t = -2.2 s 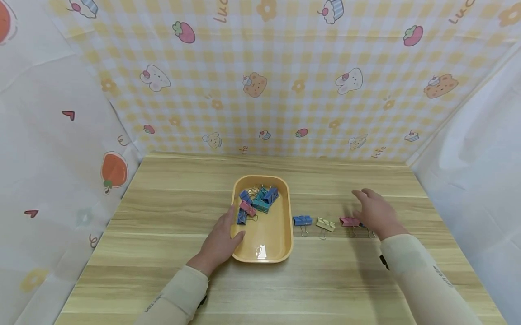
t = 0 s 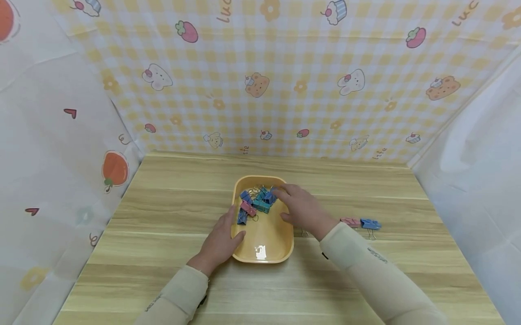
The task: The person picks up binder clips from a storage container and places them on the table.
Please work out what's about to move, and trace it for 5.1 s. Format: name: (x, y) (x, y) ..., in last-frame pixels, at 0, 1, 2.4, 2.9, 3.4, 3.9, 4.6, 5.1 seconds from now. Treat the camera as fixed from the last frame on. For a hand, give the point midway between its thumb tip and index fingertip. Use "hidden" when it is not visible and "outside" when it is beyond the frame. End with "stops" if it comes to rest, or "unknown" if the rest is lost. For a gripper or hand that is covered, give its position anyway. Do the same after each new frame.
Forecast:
right hand: (273, 204) (259, 205) (254, 206) stops

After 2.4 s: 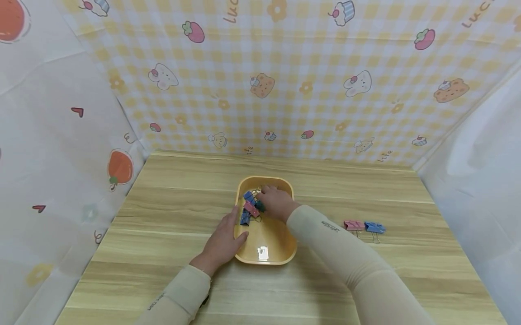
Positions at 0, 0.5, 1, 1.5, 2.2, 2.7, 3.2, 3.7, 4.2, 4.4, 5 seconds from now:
teal binder clip: (260, 207) (260, 207) (259, 208) (260, 209) (261, 209) (258, 206) (257, 204) (262, 202) (277, 195) (282, 193) (296, 188)
right hand: (257, 207) (258, 206) (258, 204) (258, 206) (258, 207) (256, 206) (254, 207) (261, 202) (274, 197) (279, 195) (292, 190)

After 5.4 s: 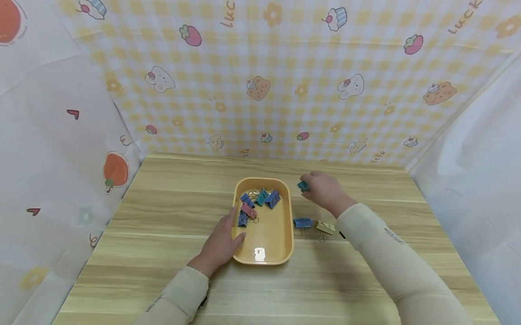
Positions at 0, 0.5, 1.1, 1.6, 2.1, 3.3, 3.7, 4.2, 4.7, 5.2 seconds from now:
teal binder clip: (304, 186) (323, 184) (349, 184) (367, 193) (376, 199) (386, 215) (386, 217) (385, 221) (386, 223) (387, 225)
right hand: (300, 189) (319, 184) (344, 185) (364, 195) (373, 202) (385, 217) (385, 220) (385, 222) stops

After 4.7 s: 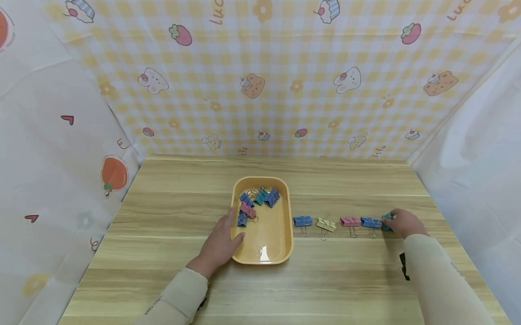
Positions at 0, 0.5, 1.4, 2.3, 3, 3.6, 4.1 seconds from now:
right hand: (387, 220) (388, 220) (392, 222) (393, 222) (396, 212) (382, 194) (364, 187)

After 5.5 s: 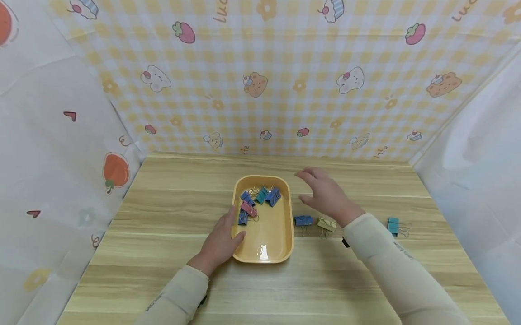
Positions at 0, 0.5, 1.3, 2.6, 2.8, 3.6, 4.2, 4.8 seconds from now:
right hand: (296, 186) (273, 195) (254, 205) (243, 211) (242, 210) stops

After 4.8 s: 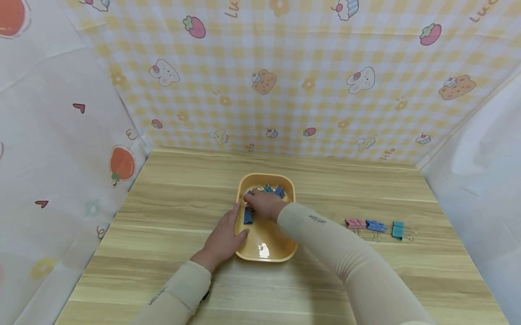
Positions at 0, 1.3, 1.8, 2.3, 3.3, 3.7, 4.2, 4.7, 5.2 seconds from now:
pink binder clip: hidden (256, 195) (259, 193) (268, 195) (287, 200) hidden hidden hidden hidden
right hand: (244, 206) (252, 198) (256, 195) (261, 194) (283, 205) (294, 210) (304, 218) (306, 226) (306, 234)

